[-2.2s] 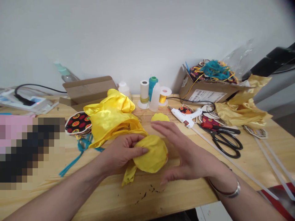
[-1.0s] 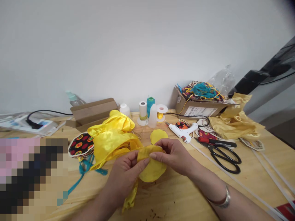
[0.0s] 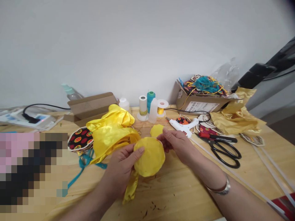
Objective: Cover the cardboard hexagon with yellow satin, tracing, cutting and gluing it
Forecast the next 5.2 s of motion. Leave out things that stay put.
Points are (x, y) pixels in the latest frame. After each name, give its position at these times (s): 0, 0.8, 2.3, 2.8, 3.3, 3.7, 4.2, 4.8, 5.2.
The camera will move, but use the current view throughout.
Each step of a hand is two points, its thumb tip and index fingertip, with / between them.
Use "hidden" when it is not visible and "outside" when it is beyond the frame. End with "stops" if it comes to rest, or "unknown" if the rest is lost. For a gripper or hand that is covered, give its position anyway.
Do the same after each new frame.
yellow satin-covered cardboard piece: (149, 157) (151, 159) (147, 154) (149, 151) (149, 158) (149, 162) (149, 165) (150, 149) (150, 145)
left hand: (148, 147)/(151, 145) (152, 150)/(153, 150) (148, 145)/(149, 144) (148, 148)/(149, 145) (147, 145)/(148, 145) (147, 146)/(148, 147) (147, 146)/(149, 148) (149, 147)/(151, 147) (156, 158)/(152, 154)
right hand: (160, 128)/(157, 145) (150, 147)/(158, 148) (152, 145)/(161, 152) (155, 143)/(163, 148) (153, 148)/(163, 152) (153, 152)/(162, 155) (153, 154)/(162, 158) (155, 142)/(163, 147) (156, 139)/(163, 144)

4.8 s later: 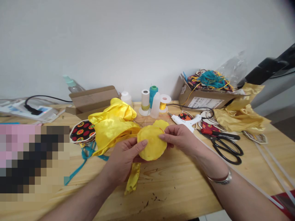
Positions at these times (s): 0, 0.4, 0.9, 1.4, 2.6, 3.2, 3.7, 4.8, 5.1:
yellow satin-covered cardboard piece: (152, 143) (152, 139) (153, 159) (153, 155) (146, 138) (144, 135) (132, 133) (151, 146) (155, 141)
black scissors: (223, 145) (223, 145) (223, 145) (223, 145) hidden (231, 141) (197, 134) (194, 129) (192, 128)
left hand: (151, 141)/(153, 141) (157, 152)/(154, 148) (152, 147)/(153, 142) (151, 148)/(153, 144) (149, 142)/(147, 137) (145, 138)/(146, 132) (132, 137)/(127, 130) (135, 148)/(150, 144) (134, 140)/(133, 122)
right hand: (157, 136)/(165, 141) (158, 133)/(165, 139) (157, 149)/(165, 152) (165, 129)/(161, 148) (213, 135)/(213, 142) (248, 148)/(231, 142) (180, 144)/(171, 138) (164, 141)/(166, 132) (165, 136)/(169, 128)

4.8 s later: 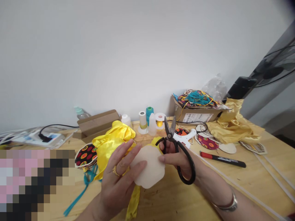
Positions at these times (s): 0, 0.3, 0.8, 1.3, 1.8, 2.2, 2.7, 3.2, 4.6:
yellow satin-covered cardboard piece: (148, 166) (151, 160) (156, 157) (151, 160) (150, 164) (151, 161) (149, 164) (138, 150) (137, 151)
black scissors: (176, 149) (176, 147) (175, 144) (172, 150) (168, 151) (168, 148) (167, 151) (164, 152) (165, 156)
left hand: (135, 169)/(147, 164) (133, 161)/(131, 144) (152, 170)/(156, 155) (151, 164)/(153, 159) (147, 165)/(149, 156) (145, 171)/(151, 153) (151, 167)/(149, 151) (138, 152)/(137, 137) (137, 154)/(134, 139)
right hand: (159, 160)/(161, 150) (160, 155)/(164, 146) (160, 148)/(166, 142) (156, 152)/(162, 145) (155, 157)/(160, 147) (156, 152)/(161, 144) (152, 154)/(159, 148) (158, 147)/(161, 155) (157, 156)/(166, 166)

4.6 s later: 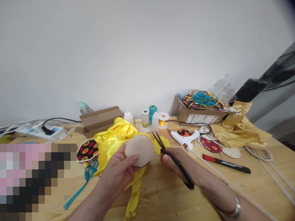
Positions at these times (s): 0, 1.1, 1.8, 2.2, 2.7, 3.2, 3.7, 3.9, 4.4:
yellow satin-covered cardboard piece: (140, 150) (140, 151) (140, 150) (146, 156) (150, 162) (150, 164) (148, 159) stops
black scissors: (171, 157) (172, 152) (172, 154) (176, 151) stops
left hand: (139, 153)/(137, 138) (140, 153)/(139, 137) (139, 152)/(138, 136) (146, 159)/(145, 144) (150, 165)/(151, 154) (148, 160)/(148, 155) (146, 156)/(147, 150) stops
right hand: (160, 156)/(168, 167) (164, 147)/(168, 160) (158, 153)/(166, 162) (158, 158)/(164, 150) (160, 159)/(164, 153) (158, 158)/(163, 154) (158, 161)/(163, 154) (161, 159)/(163, 154) (162, 160)/(164, 153)

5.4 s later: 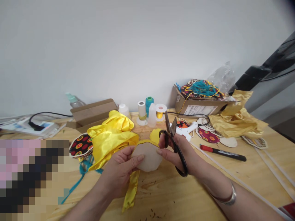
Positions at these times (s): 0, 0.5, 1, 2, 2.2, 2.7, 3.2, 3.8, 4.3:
yellow satin-covered cardboard piece: (147, 156) (146, 155) (148, 158) (148, 162) (148, 160) (150, 151) (147, 150) (148, 149) (137, 144)
black scissors: (173, 144) (174, 141) (173, 145) (173, 147) (174, 146) (177, 139) (177, 136) (175, 138) (173, 140)
left hand: (146, 154)/(146, 149) (145, 154)/(146, 148) (148, 158)/(148, 151) (147, 156)/(149, 157) (147, 156)/(147, 150) (147, 157)/(149, 148) (144, 152)/(145, 147) (148, 155)/(148, 145) (138, 148)/(138, 139)
right hand: (158, 151)/(162, 146) (155, 152)/(161, 144) (156, 152)/(161, 147) (156, 154)/(160, 149) (157, 153)/(161, 148) (157, 145)/(165, 138) (158, 140)/(164, 136) (157, 144)/(163, 138) (162, 138)/(163, 144)

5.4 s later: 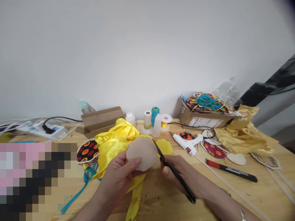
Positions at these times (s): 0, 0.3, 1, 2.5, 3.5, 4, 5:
yellow satin-covered cardboard piece: (142, 153) (142, 154) (142, 154) (142, 154) (144, 156) (142, 156) (146, 160)
black scissors: (171, 168) (172, 168) (172, 168) (173, 168) (175, 166) (175, 164) (179, 168)
left hand: (143, 156)/(142, 149) (143, 157)/(143, 149) (143, 156)/(143, 149) (142, 158)/(142, 149) (144, 159)/(145, 151) (144, 159)/(144, 149) (146, 163)/(148, 153)
right hand: (157, 170)/(169, 176) (158, 170)/(171, 176) (159, 172)/(173, 176) (160, 179)/(175, 178) (164, 173)/(179, 177) (164, 169)/(179, 174) (171, 176)/(183, 174)

